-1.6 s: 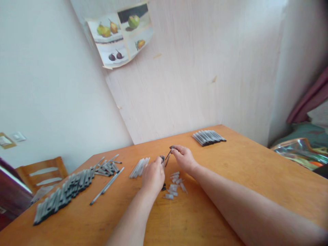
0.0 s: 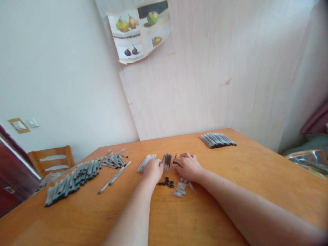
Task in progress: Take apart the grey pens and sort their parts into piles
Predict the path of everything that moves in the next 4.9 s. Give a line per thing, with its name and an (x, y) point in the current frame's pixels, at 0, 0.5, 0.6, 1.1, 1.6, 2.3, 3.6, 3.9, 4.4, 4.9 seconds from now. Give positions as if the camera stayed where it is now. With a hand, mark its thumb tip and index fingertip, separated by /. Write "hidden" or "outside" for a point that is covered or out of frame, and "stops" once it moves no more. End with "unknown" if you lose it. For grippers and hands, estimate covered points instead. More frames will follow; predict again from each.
bunch of grey pens: (58, 192) (58, 192) (58, 192) (58, 192) (58, 192) (58, 192) (56, 193) (57, 195) (56, 206) (81, 203)
left hand: (162, 164)/(162, 168) (163, 164)/(165, 167) (163, 165)/(166, 167) (157, 163)/(160, 165) (140, 160)/(141, 158) (105, 189)/(105, 184) (79, 187)/(72, 183) (75, 192)/(74, 188) (74, 210)/(74, 201) (95, 214)/(95, 200)
right hand: (174, 164)/(175, 167) (173, 164)/(170, 160) (173, 164)/(170, 160) (181, 154)/(179, 154) (183, 155)/(182, 154) (184, 156)/(183, 150) (189, 163)/(191, 156) (188, 164)/(191, 156) (187, 161)/(190, 154) (186, 159)/(190, 154)

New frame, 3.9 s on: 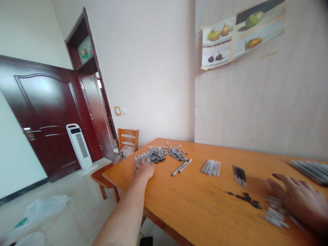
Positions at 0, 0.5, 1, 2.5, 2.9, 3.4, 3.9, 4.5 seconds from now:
grey pen: (186, 165) (186, 165) (186, 165) (186, 165) (186, 165) (192, 166) (208, 160) (247, 181)
bunch of grey pens: (142, 161) (146, 168) (163, 174) (180, 168) (180, 166) (182, 167) stops
left hand: (152, 163)/(149, 160) (156, 176)/(153, 170) (171, 188)/(168, 177) (190, 176)/(187, 172) (193, 174)/(188, 170) (192, 173)/(187, 171) (205, 172)/(202, 170) (238, 190)/(235, 187)
right hand: (272, 187)/(273, 178) (271, 182)/(274, 175) (273, 180)/(275, 175) (275, 179)/(274, 176) (276, 178)/(273, 176) (277, 178)/(274, 175) (283, 175)/(276, 177) (283, 176)/(277, 182)

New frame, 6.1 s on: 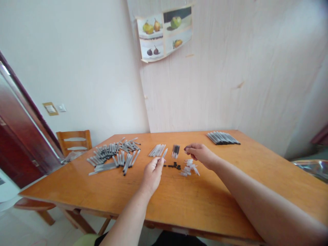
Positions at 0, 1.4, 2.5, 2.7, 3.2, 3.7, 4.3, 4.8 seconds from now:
right hand: (187, 151)/(186, 152) (170, 167)/(172, 174) (170, 168)/(172, 170) stops

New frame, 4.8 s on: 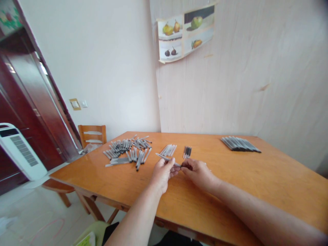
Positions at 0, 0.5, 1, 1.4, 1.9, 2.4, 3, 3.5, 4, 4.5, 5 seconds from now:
grey pen: (168, 159) (169, 160) (164, 160) (161, 160) (162, 160) (163, 160) (160, 159) (161, 159) (162, 159) (172, 150) (156, 148)
black pen end plug: (181, 166) (182, 166) (183, 165) (189, 165) hidden hidden hidden hidden hidden hidden hidden
cluster of black end plugs: hidden hidden hidden (188, 168) (188, 168) (187, 169) (180, 168) (180, 172) (187, 172) stops
left hand: (175, 159)/(173, 161) (176, 160)/(174, 160) (170, 156)/(171, 161) (166, 156)/(168, 161) (168, 156)/(168, 161) (169, 156)/(170, 162) (165, 155)/(166, 160) (165, 155)/(167, 160) (168, 157)/(169, 161) (179, 149)/(179, 151) (161, 145)/(162, 149)
right hand: (183, 169)/(183, 172) (184, 167)/(183, 170) (186, 167)/(184, 169) (191, 164)/(191, 165) (194, 163)/(191, 166) (192, 167)/(187, 168) (181, 172)/(176, 166) (181, 175)/(178, 175) (191, 162)/(186, 161) (187, 159)/(185, 162) (195, 159)/(196, 162)

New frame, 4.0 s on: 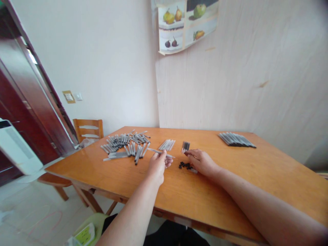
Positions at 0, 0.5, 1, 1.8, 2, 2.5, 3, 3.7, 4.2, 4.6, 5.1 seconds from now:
grey pen: (161, 153) (171, 145) (155, 143) (160, 139) (162, 139) (162, 140) (160, 141) (161, 146) stops
black ink refill: hidden hidden (180, 149) (191, 148) stops
left hand: (167, 151)/(167, 155) (178, 143)/(178, 146) (160, 140)/(161, 143) (166, 144)/(164, 145) (166, 145)/(165, 145) (163, 147)/(161, 145) (157, 147)/(157, 146) (157, 151)/(158, 147) (159, 151)/(163, 147) (161, 151)/(163, 146) (151, 150)/(150, 147)
right hand: (189, 156)/(184, 155) (186, 153)/(184, 156) (194, 154)/(194, 156) (195, 150)/(196, 153) (195, 151)/(192, 152) (194, 153)/(190, 149) (196, 153)/(194, 146) (197, 152)/(195, 148) stops

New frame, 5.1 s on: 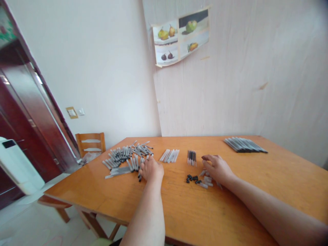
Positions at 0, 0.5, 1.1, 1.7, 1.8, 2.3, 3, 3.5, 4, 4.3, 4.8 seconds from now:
grey pen: (149, 162) (155, 163) (177, 153) (194, 157) (195, 157) (184, 157) (175, 153) (177, 155) (183, 156) stops
clear pen cap: hidden hidden (185, 149) (203, 153) (204, 153) (215, 148) (214, 169) (211, 168) hidden hidden hidden
left hand: (155, 163)/(153, 160) (154, 166)/(153, 164) (173, 159)/(174, 154) (189, 162)/(189, 159) (190, 162)/(191, 160) (184, 159)/(185, 160) (178, 158)/(178, 155) (179, 156)/(179, 154) (185, 158)/(183, 157) stops
right hand: (205, 162)/(202, 160) (205, 161)/(202, 159) (201, 156)/(196, 154) (204, 150)/(204, 159) (203, 151)/(204, 159) (216, 149)/(215, 150) (217, 169)/(216, 168) (209, 164)/(208, 165) (192, 169)/(195, 176) (193, 169)/(195, 175) (192, 168)/(195, 172)

